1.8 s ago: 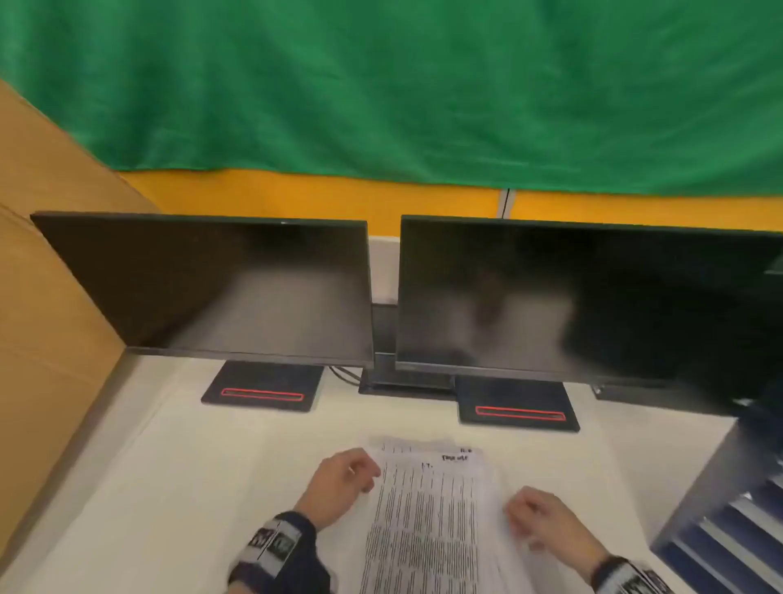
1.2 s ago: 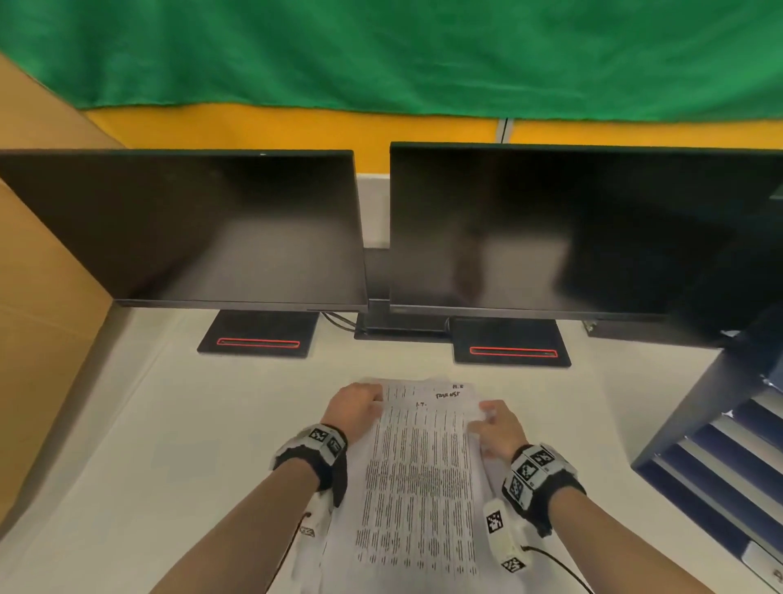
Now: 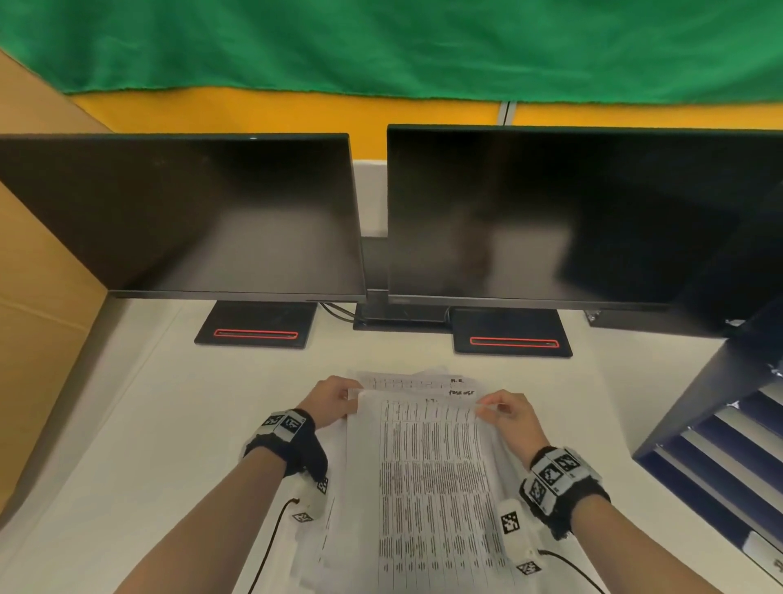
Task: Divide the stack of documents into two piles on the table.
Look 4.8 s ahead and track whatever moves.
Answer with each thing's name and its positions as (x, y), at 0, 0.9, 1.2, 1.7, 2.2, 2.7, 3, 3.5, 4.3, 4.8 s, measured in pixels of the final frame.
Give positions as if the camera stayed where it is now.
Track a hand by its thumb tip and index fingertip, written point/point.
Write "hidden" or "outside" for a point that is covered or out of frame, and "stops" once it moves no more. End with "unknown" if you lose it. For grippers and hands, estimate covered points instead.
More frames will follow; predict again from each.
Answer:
large stack of printed documents: (426, 487) (425, 491) (424, 493) (420, 492) (423, 491) (424, 492) (427, 493) (477, 488) (454, 488) (412, 483)
printed sheet marked I.T.: hidden (407, 396) (408, 394) (404, 392) (372, 397) (352, 362) (322, 344) (411, 487) (404, 495) (220, 485)
left hand: (366, 404)/(370, 396) (370, 395)/(375, 403) (370, 389)/(376, 408) (365, 390)/(362, 379) (354, 367)/(353, 371) (277, 293)/(292, 287) (220, 263)/(233, 264) (394, 401)/(395, 406) (379, 419)/(362, 397) (202, 416)/(187, 390)
right hand: (477, 410)/(478, 409) (470, 418)/(470, 417) (464, 421)/(465, 418) (459, 419)/(460, 415) (471, 412)/(467, 409) (472, 410)/(462, 409) (474, 410)/(465, 412) (477, 410)/(462, 411) (488, 391)/(456, 411) (461, 420)/(454, 417)

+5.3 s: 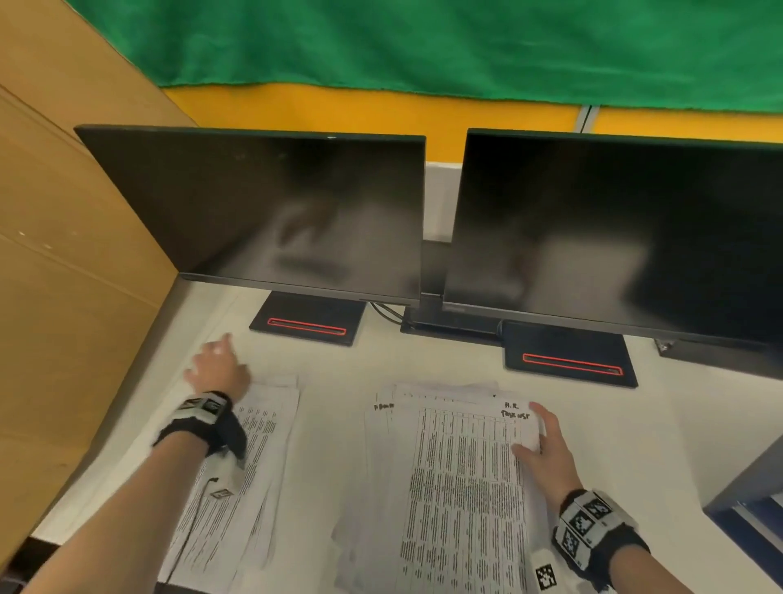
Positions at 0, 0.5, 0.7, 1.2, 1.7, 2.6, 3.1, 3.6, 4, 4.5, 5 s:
large stack of printed documents: (453, 496) (463, 504) (460, 507) (457, 508) stops
printed sheet marked Task List: (460, 494) (467, 505) (464, 508) (460, 508) (453, 510) (461, 509) stops
left hand: (243, 369)/(226, 339) (419, 393)/(430, 390) (418, 391)/(426, 388) (424, 426)/(426, 430) (386, 390)/(396, 392) (427, 396)/(426, 394) (419, 394)/(423, 398) (437, 433)/(427, 433) (405, 395)/(414, 406) (408, 420)/(412, 423) (427, 399)/(428, 424)
right hand: (515, 449)/(524, 406) (527, 462)/(525, 462) (520, 470)/(520, 472) (512, 451)/(525, 421) (500, 461)/(498, 452) (515, 448)/(525, 439) (508, 463)/(505, 453) (512, 458)/(511, 442) (514, 459)/(512, 451) (509, 455)/(511, 445) (501, 451)/(499, 439)

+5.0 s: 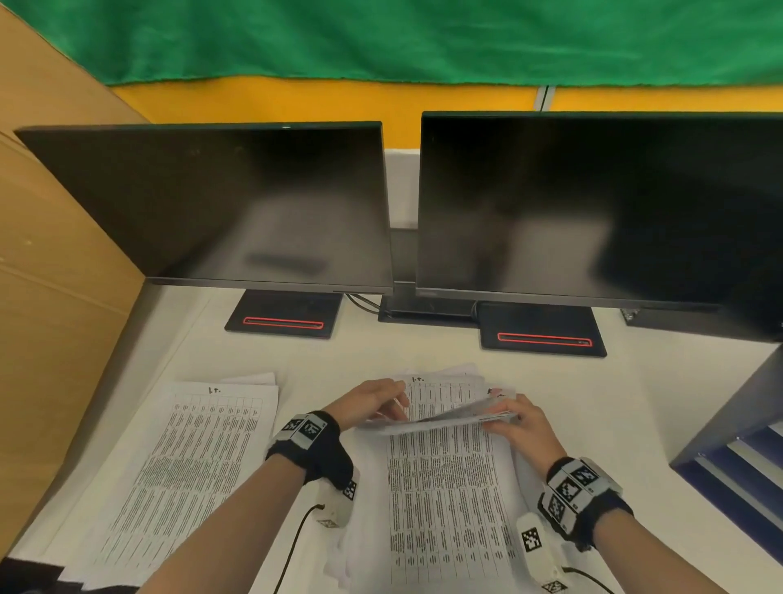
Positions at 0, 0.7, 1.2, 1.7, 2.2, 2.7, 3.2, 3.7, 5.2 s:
printed sheet marked I.T.: (438, 394) (434, 393) (396, 377) (215, 437) (217, 447) stops
left hand: (404, 383)/(407, 407) (395, 383)/(389, 379) (353, 376)/(357, 374) (149, 404)/(148, 403) (447, 432)/(457, 392) (409, 374)/(406, 371) (395, 410)/(397, 386) (420, 417)/(418, 423) (403, 402)/(397, 379)
right hand: (479, 427)/(477, 415) (483, 430)/(481, 424) (497, 432)/(498, 431) (495, 433)/(498, 437) (493, 437)/(494, 431) (497, 438)/(494, 432) (496, 435)/(492, 430) (494, 432)/(491, 422) (505, 441)/(507, 437)

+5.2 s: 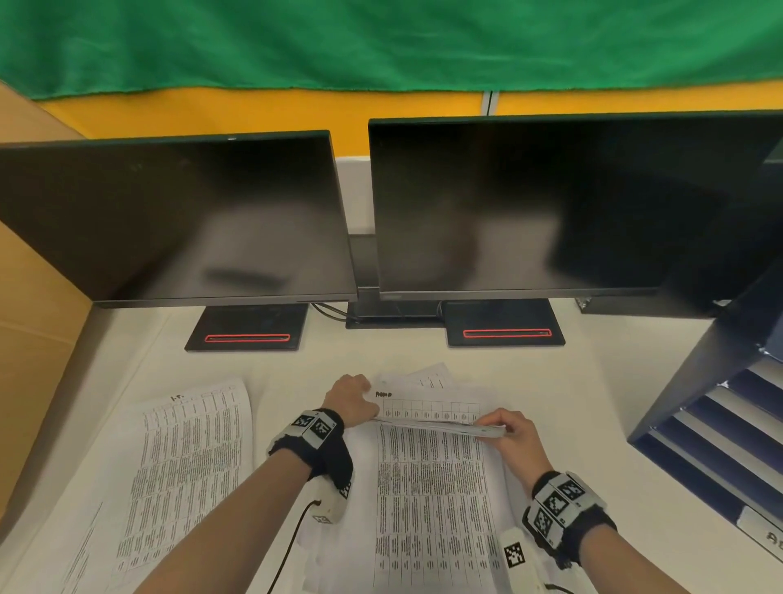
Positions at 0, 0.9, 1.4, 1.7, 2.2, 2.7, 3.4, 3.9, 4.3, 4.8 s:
printed sheet marked I.T.: hidden (419, 395) (415, 399) (419, 401) (404, 403) (181, 445) (166, 490) stops
left hand: (375, 407)/(367, 384) (388, 405)/(380, 380) (391, 416)/(374, 377) (385, 398)/(380, 393) (379, 410)/(377, 410) (118, 405)/(110, 403) (378, 374)/(387, 379) (387, 419)/(384, 389) (399, 417)/(386, 429) (371, 397)/(370, 392)
right hand: (476, 435)/(477, 430) (479, 433)/(480, 431) (478, 437)/(476, 431) (480, 434)/(481, 433) (481, 430)/(482, 430) (476, 427)/(483, 426) (468, 438)/(464, 432) (467, 439)/(463, 434) (463, 431)/(460, 431) (462, 434)/(465, 426)

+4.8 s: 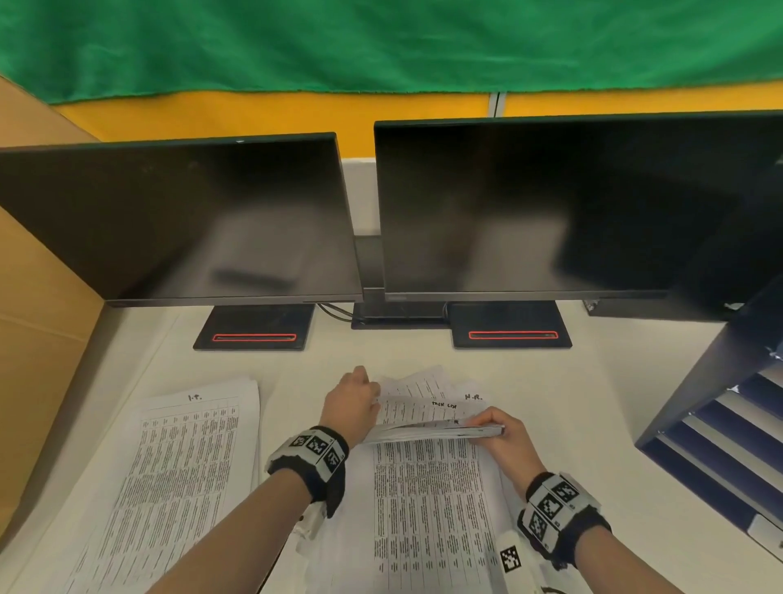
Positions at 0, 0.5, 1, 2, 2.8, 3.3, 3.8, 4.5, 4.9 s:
printed sheet marked I.T.: hidden hidden hidden (422, 401) (232, 426) (185, 472) stops
left hand: (376, 397)/(375, 393) (363, 395)/(372, 404) (351, 401)/(361, 398) (388, 378)/(384, 379) (170, 378)/(153, 370) (288, 353)/(280, 349) (433, 434)/(441, 426) (400, 428)/(401, 430) (388, 433)/(399, 439)
right hand: (466, 436)/(469, 428) (466, 441)/(460, 434) (457, 445)/(454, 430) (467, 444)/(471, 440) (479, 434)/(484, 434) (473, 441)/(474, 437) (478, 441)/(486, 405) (480, 446)/(474, 439) (480, 445)/(475, 443)

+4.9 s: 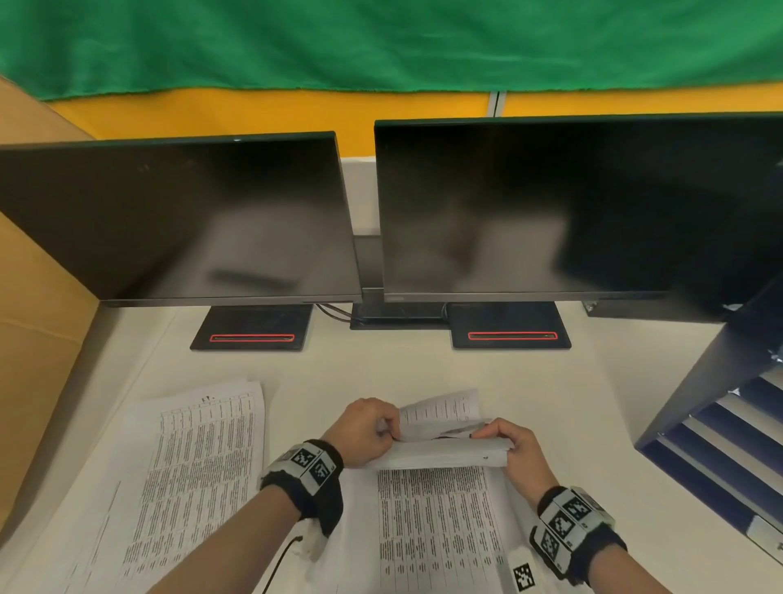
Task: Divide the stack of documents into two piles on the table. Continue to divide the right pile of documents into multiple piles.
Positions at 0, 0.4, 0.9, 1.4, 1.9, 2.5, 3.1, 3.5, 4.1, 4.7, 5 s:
large stack of printed documents: (423, 492) (421, 488) (439, 481) (468, 479) (461, 463) (516, 463) (531, 470) (511, 472) (517, 466) (505, 467) (506, 468)
small bundle of I.T. documents: (161, 495) (161, 495) (161, 495) (164, 492) (119, 479) (136, 452) stops
printed sheet marked I.T.: (188, 480) (188, 480) (188, 480) (183, 481) (132, 462) (138, 446) stops
printed sheet marked Task List: (428, 497) (425, 493) (442, 477) (473, 475) (467, 459) (519, 457) (536, 463) (514, 469) (366, 469) (289, 472) (291, 467)
left hand: (387, 435)/(399, 440) (369, 412)/(370, 395) (381, 432)/(376, 418) (318, 438)/(299, 400) (202, 478)/(194, 451) (460, 413)/(445, 389) (458, 424)/(437, 410) (463, 414)/(431, 409) (289, 428)/(285, 431) (239, 402)/(216, 389) (462, 383)/(462, 362)
right hand: (480, 447)/(474, 444) (476, 445)/(475, 446) (491, 419)/(499, 409) (520, 436)/(523, 420) (511, 415)/(529, 397) (575, 414)/(583, 404) (586, 409)/(594, 418) (566, 419)/(561, 422) (553, 402)/(571, 385) (553, 395)/(563, 393) (537, 394)/(556, 405)

